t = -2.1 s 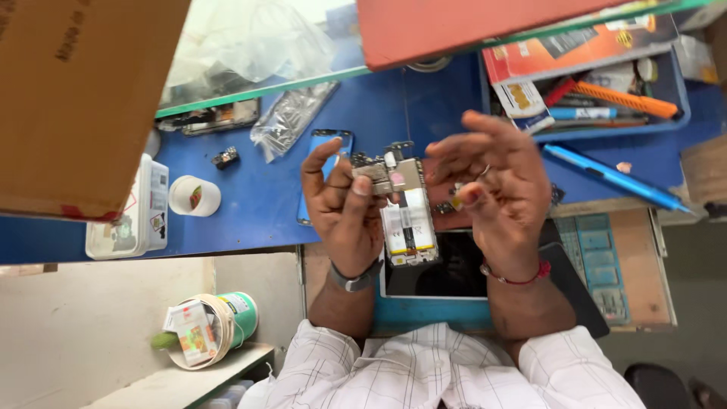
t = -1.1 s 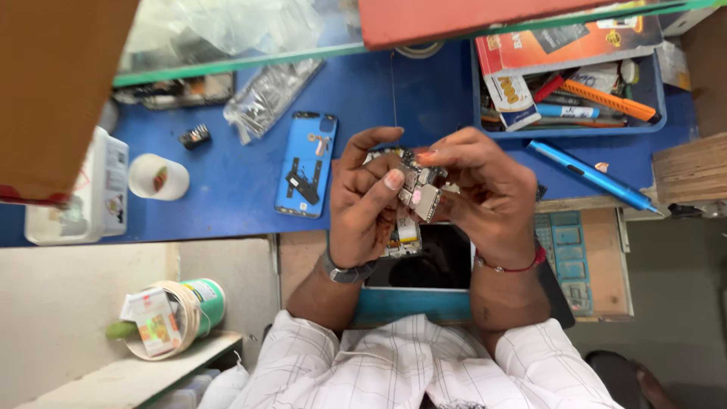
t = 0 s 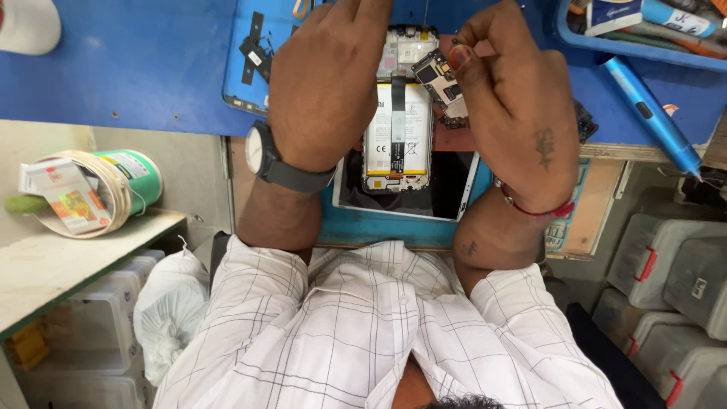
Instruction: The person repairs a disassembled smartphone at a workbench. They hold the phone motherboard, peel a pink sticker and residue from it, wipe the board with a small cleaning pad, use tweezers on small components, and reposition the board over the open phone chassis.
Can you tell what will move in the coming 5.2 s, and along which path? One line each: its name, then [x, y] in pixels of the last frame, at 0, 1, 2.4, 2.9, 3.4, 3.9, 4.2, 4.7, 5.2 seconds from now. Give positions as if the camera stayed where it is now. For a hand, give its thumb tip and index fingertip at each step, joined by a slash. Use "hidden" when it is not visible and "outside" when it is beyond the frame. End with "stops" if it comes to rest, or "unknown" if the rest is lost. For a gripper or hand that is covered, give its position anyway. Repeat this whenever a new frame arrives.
phone motherboard: [443, 77] [463, 66] [546, 74] [564, 62] [565, 26] [606, 1] outside [591, 32] [547, 54]
open phone chassis with battery: [400, 109] [395, 90] [447, 49] [440, 49] [430, 49] [447, 53] [436, 48] [386, 45] [383, 55]
left hand: [355, 58]/[379, 2] outside [444, 104]/[472, 45] [440, 104]/[469, 46] [443, 86]/outside [443, 41]/[507, 24] [448, 63]/[486, 37] [396, 46]/[424, 16] [394, 55]/[374, 9]
right hand: [464, 49]/[469, 46] [498, 24]/[487, 21] [602, 76]/[604, 37] [620, 64]/[628, 34] outside outside [595, 14]/outside [620, 74]/[690, 57] [585, 48]/[604, 68]

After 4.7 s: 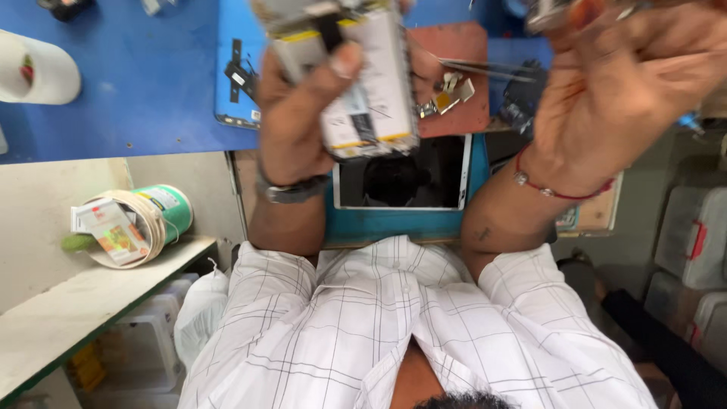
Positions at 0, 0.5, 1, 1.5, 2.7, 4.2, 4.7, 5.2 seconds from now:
phone motherboard: [562, 11] [519, 40] [490, 3] [430, 36] [399, 66] [426, 7] outside outside
open phone chassis with battery: [346, 57] [361, 66] [355, 67] [352, 36] stops
thin metal shield cover: [454, 95] [454, 95] [454, 95] [454, 95] [461, 97] [556, 18] outside [459, 34]
left hand: [355, 56]/[382, 25] [372, 64]/[345, 25] [373, 66]/outside [377, 65]/outside [373, 66]/[342, 65] [416, 58]/outside [416, 44]/outside [417, 43]/outside
right hand: [598, 47]/[668, 18] [554, 27]/[578, 44] [507, 2]/outside [448, 36]/[475, 12] [470, 105]/[474, 83] [517, 2]/outside [534, 2]/outside [494, 36]/[520, 22]

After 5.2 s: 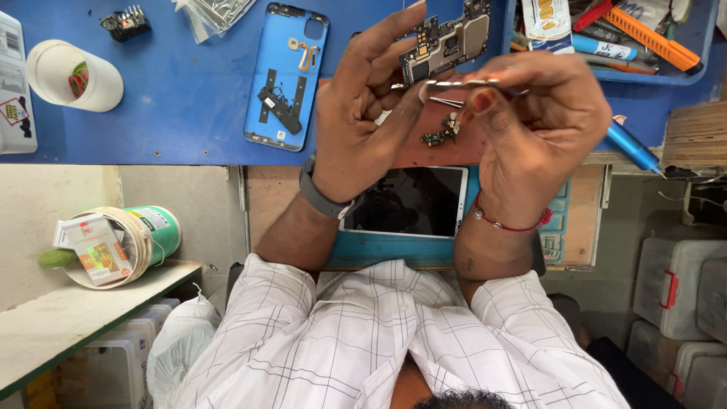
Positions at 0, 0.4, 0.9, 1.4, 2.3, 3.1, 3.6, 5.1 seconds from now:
phone motherboard: [445, 48] [453, 53] [459, 56] [463, 57] [457, 59] [456, 77] [461, 86] [470, 110]
left hand: [420, 90]/[404, 12] [420, 93]/[416, 31] [426, 99]/[425, 39] [426, 101]/[421, 31] [428, 95]/[421, 39] [431, 107]/[425, 35] [430, 112]/[412, 28] [428, 128]/[409, 73]
right hand: [485, 88]/[505, 79] [479, 78]/[494, 69] [481, 78]/[493, 64] [482, 78]/[498, 71] [471, 69]/[488, 71] [479, 64]/[547, 40] [476, 62]/[539, 42] [472, 115]/[548, 69]

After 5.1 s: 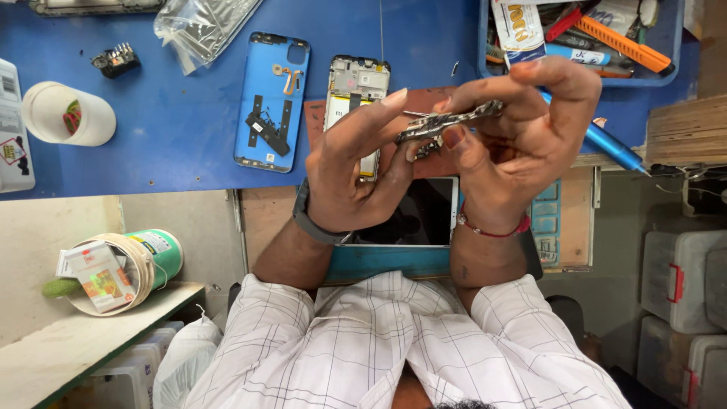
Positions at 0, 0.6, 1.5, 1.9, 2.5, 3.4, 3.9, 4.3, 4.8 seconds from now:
phone motherboard: [450, 122] [452, 124] [419, 108] [416, 105] [417, 102] [409, 96] [412, 105] [411, 112] [420, 140]
thin metal shield cover: hidden hidden [411, 118] [406, 116] [407, 112] [398, 105] [401, 110] hidden hidden
left hand: [411, 141]/[385, 92] [405, 141]/[361, 78] [393, 127]/[368, 69] [390, 130]/[358, 68] [389, 124]/[346, 63] [371, 126]/[342, 71] [369, 131]/[365, 112] [377, 118]/[372, 104] [374, 126]/[383, 123]
right hand: [452, 126]/[522, 78] [459, 129]/[538, 99] [438, 113]/[480, 52] [432, 110]/[469, 66] [436, 112]/[478, 67] [465, 109]/[485, 56] [471, 119]/[466, 92] [455, 113]/[458, 101] [474, 128]/[473, 138]

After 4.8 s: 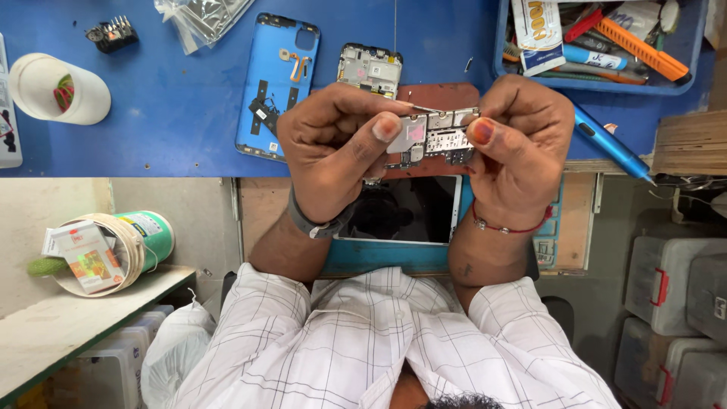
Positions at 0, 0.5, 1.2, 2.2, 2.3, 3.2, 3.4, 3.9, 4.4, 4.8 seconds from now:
phone motherboard: [432, 134] [439, 133] [440, 113] [440, 105] [440, 102] [443, 94] [446, 94] [440, 99] [412, 89] [419, 102]
left hand: [387, 116]/[396, 114] [384, 115]/[399, 114] [429, 159]/[404, 81] [419, 145]/[393, 55] [421, 145]/[392, 55] [410, 141]/[399, 79] [422, 139]/[407, 78] [418, 131]/[376, 65] [382, 143]/[421, 37] [367, 133]/[444, 62]
right hand: [488, 125]/[485, 135] [499, 116]/[492, 134] [503, 95]/[492, 124] [504, 89]/[491, 114] [505, 91]/[488, 109] [519, 101]/[507, 74] [497, 106]/[535, 72] [490, 112]/[532, 69] [406, 139]/[432, 129] [421, 119]/[424, 127]

